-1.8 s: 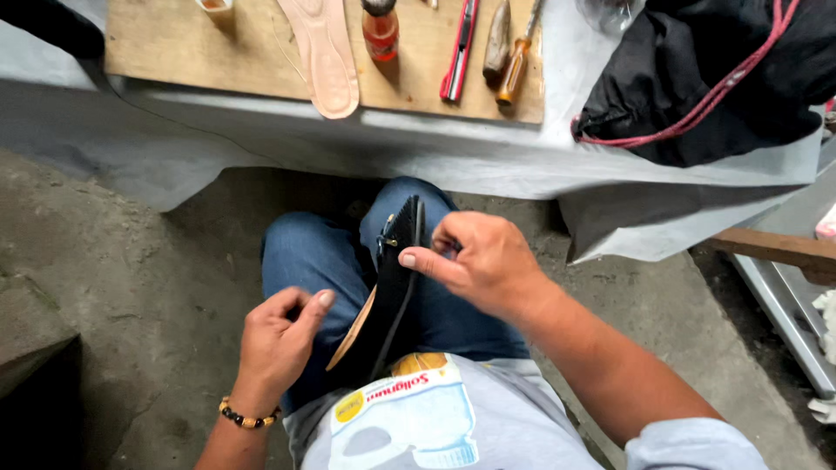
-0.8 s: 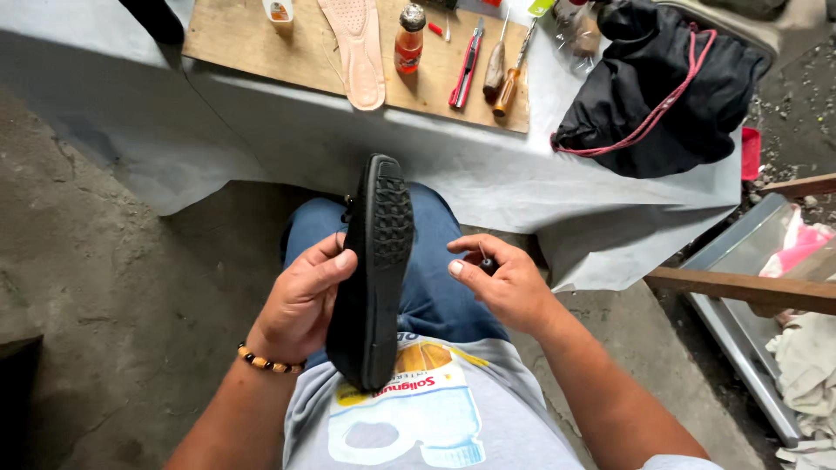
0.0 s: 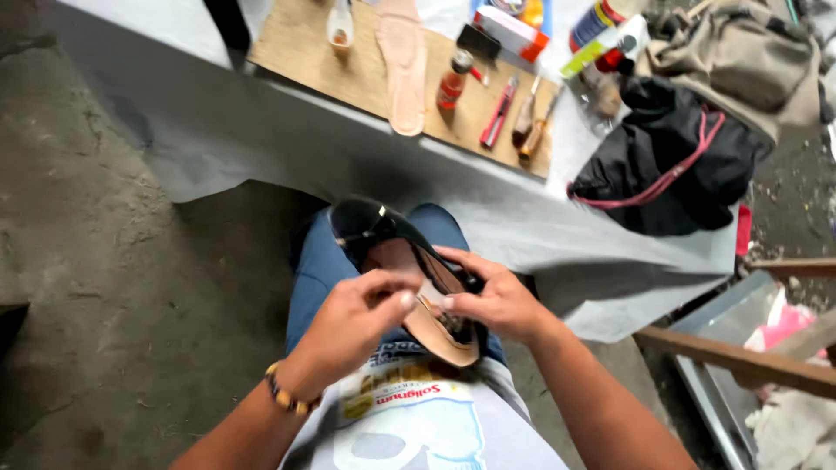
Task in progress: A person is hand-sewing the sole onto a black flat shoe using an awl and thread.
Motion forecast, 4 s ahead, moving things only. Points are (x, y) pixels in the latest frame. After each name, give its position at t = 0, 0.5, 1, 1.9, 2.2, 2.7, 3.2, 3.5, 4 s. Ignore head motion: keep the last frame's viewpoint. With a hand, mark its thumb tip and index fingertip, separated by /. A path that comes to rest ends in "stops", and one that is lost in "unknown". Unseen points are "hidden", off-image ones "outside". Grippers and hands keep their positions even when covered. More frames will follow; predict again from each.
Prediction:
awl with ribbed red handle: (459, 285) (472, 256) (483, 231) (478, 86) stops
red utility knife: (499, 112) (499, 112) (499, 112) (499, 112) (519, 77) (561, 129) (423, 256) (414, 250) hidden
left hand: (411, 300)/(417, 283) (425, 329)/(403, 301) (397, 299)/(392, 288) (379, 321)/(379, 288) (391, 318)/(384, 309) (383, 313)/(387, 298) (378, 326)/(383, 306) (369, 327)/(379, 302) (370, 281)/(373, 273)
right hand: (439, 303)/(433, 249) (449, 261)/(439, 258) (478, 252)/(460, 233) (509, 66)/(514, 59) (489, 119)/(500, 100) (546, 148)/(541, 134) (444, 282)/(427, 266) (424, 278)/(418, 263) (423, 276)/(416, 263)

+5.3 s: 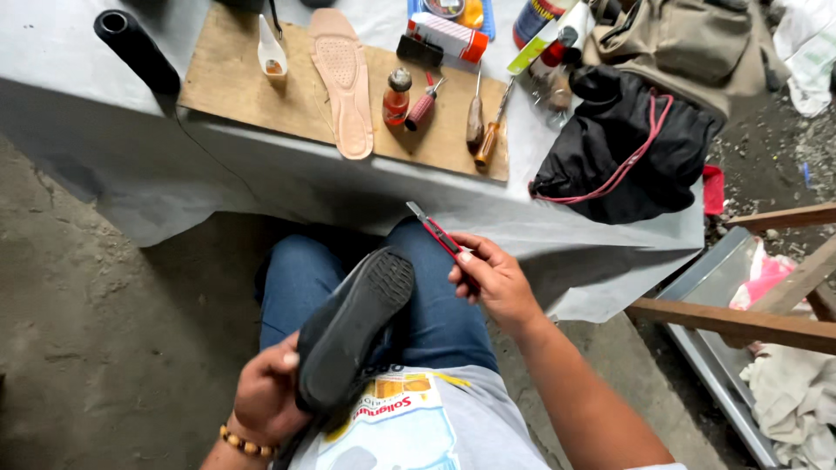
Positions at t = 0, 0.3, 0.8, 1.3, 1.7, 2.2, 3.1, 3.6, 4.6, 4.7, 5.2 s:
black flat shoe: (353, 329) (380, 335) (397, 303) (400, 320) (407, 322) (413, 323) (386, 328) (371, 339) (370, 340) (372, 339) (380, 347)
awl with ribbed red handle: (421, 107) (421, 107) (421, 107) (421, 107) (421, 107) (421, 107) (421, 107) (421, 107) (464, 99) (490, 124) (470, 300)
red utility knife: (439, 235) (432, 237) (465, 247) (470, 297) (449, 292) (444, 292) (482, 185) (467, 164) (438, 120) stops
thin black thread: hidden hidden hidden hidden (421, 232) (432, 237) (371, 242) hidden hidden hidden hidden
left hand: (296, 360)/(331, 333) (323, 364)/(345, 353) (420, 290)/(415, 256) (416, 250)/(416, 252) (418, 251)/(421, 254) (425, 255)/(423, 262) (368, 261)/(370, 268) (361, 290)/(355, 318) (363, 325)/(359, 337) (366, 329)/(351, 341) (394, 313)/(406, 305)
right hand: (461, 256)/(449, 238) (453, 253)/(441, 235) (472, 260)/(462, 236) (487, 317)/(472, 290) (463, 309)/(453, 288) (465, 310)/(452, 289) (488, 204)/(488, 188) (448, 112)/(449, 101) (464, 112)/(458, 89) (501, 109)/(503, 117) (462, 311)/(454, 294)

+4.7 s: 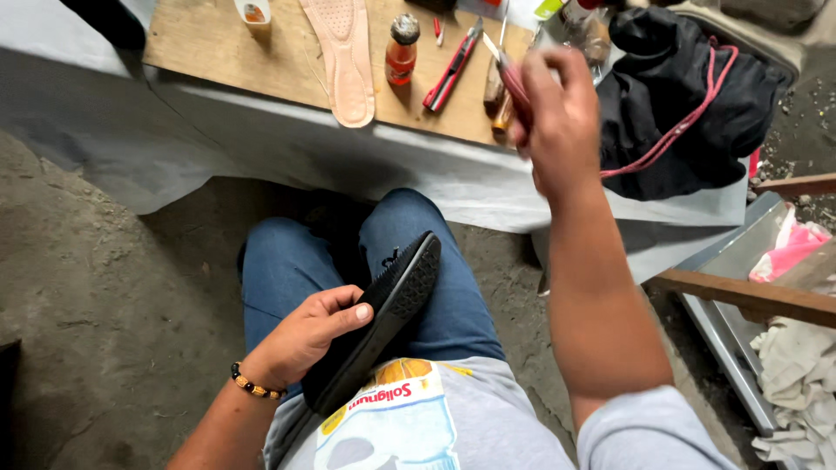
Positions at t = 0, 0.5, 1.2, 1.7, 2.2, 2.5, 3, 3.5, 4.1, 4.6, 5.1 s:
black flat shoe: (376, 321) (387, 326) (385, 326) (389, 327) (393, 328) (394, 327) (384, 322) (401, 307) (474, 292) (418, 303) (385, 322)
awl with ribbed red handle: (513, 81) (486, 282) (474, 284) (482, 284) (480, 276) (469, 278) (458, 272) (463, 254) hidden hidden (459, 280)
left hand: (370, 312)/(354, 324) (400, 292)/(413, 282) (385, 295)/(404, 285) (396, 303)/(412, 290) (420, 304)/(425, 291) (417, 300)/(421, 287) (410, 296)/(415, 282) (404, 370)/(383, 365) (506, 401)/(493, 353) (424, 362)/(414, 361) (412, 294)/(414, 289)
right hand: (527, 60)/(528, 70) (474, 294)/(465, 274) (459, 292)/(447, 273) (466, 292)/(449, 275) (464, 286)/(449, 283) (450, 289)/(444, 284) (438, 284)/(440, 272) (461, 262)/(449, 252) (483, 251)/(472, 243) (467, 255)/(461, 255) (433, 281)/(445, 281)

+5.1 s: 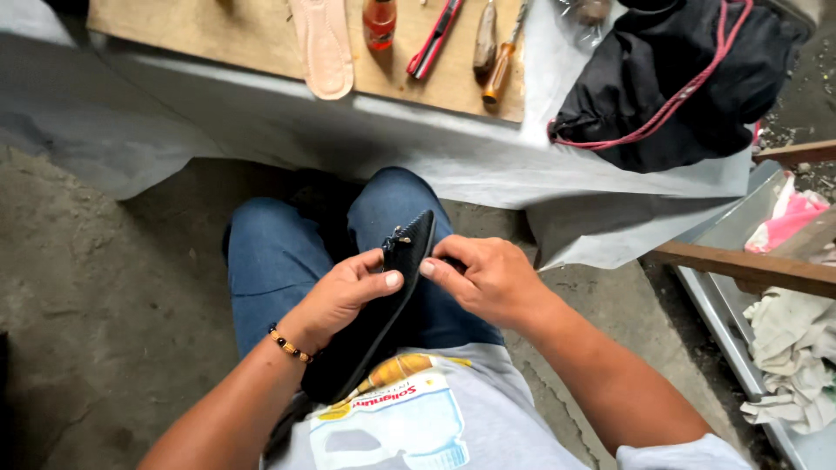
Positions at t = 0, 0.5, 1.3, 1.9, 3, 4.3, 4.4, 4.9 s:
black flat shoe: (375, 307) (375, 301) (379, 301) (381, 305) (367, 320) (420, 287) (412, 292) (394, 290)
awl with ribbed red handle: (451, 264) (462, 261) (466, 253) (448, 247) hidden hidden hidden (464, 254)
left hand: (403, 278)/(406, 272) (381, 270)/(393, 260) (390, 280)/(402, 264) (409, 273)/(410, 264) (337, 183)/(356, 199) (402, 308)/(417, 305) (412, 300)/(431, 288) (411, 277)/(425, 255)
right hand: (424, 264)/(437, 264) (455, 265)/(437, 254) (453, 257)/(431, 247) (435, 254)/(432, 252) (404, 231)/(393, 225) (464, 295)/(478, 294) (460, 287)/(457, 284) (446, 257)/(475, 262)

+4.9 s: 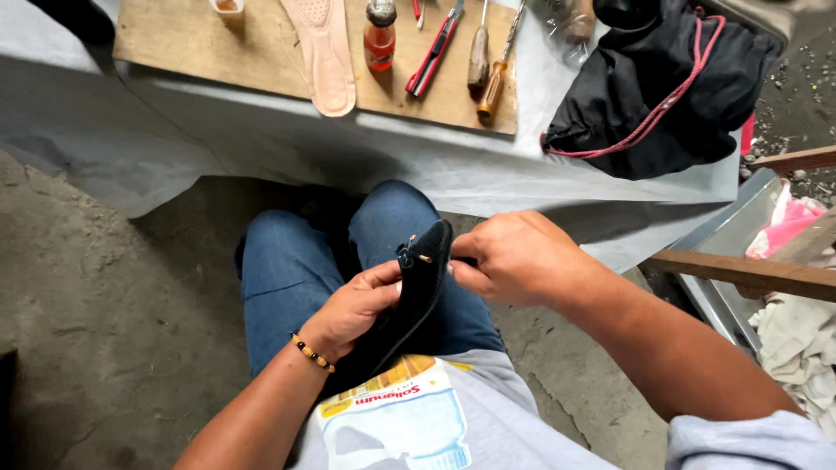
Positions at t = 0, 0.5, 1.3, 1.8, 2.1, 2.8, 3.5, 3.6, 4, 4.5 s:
black flat shoe: (398, 300) (385, 298) (375, 292) (375, 293) (375, 294) (384, 297) (377, 293) (376, 294) (388, 294) (378, 293)
awl with ribbed red handle: (464, 261) (457, 251) (551, 228) (455, 259) (458, 259) (458, 248) (447, 248) (445, 247) (446, 243) (446, 238)
left hand: (414, 286)/(427, 265) (399, 281)/(409, 268) (370, 261)/(374, 264) (381, 269)/(391, 254) (380, 273)/(391, 255) (405, 275)/(405, 263) (314, 268)/(316, 262) (293, 265)/(305, 266) (397, 278)/(399, 264) (385, 270)/(386, 258)
right hand: (447, 265)/(475, 269) (433, 256)/(454, 252) (573, 185)/(540, 200) (436, 268)/(430, 239) (443, 264)/(440, 247) (446, 251)/(440, 256) (428, 254)/(430, 247) (427, 253)/(431, 247) (418, 253)/(446, 256) (409, 246)/(463, 242)

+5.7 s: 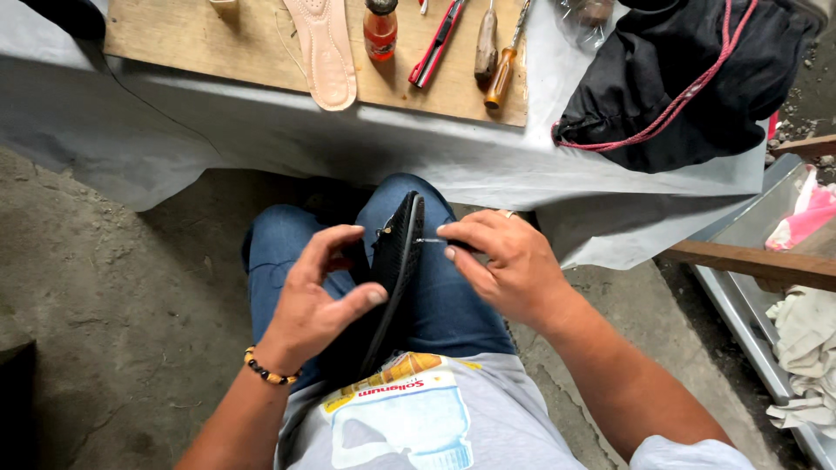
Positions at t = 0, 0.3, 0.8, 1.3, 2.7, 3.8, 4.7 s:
black flat shoe: (387, 278) (387, 279) (384, 278) (376, 281) (378, 281) (377, 304) (382, 312)
awl with ribbed red handle: (464, 244) (468, 246) (607, 239) (447, 231) (435, 241) (455, 268) (459, 268)
left hand: (384, 293)/(359, 229) (397, 299)/(365, 234) (389, 288)/(387, 266) (376, 270)/(380, 244) (352, 258)/(346, 288) (382, 280)/(396, 257) (407, 289)/(412, 268)
right hand: (445, 246)/(437, 233) (453, 249)/(448, 239) (655, 203)/(624, 153) (424, 231)/(426, 232) (394, 258)/(416, 242) (443, 275)/(427, 252) (446, 272)/(436, 270)

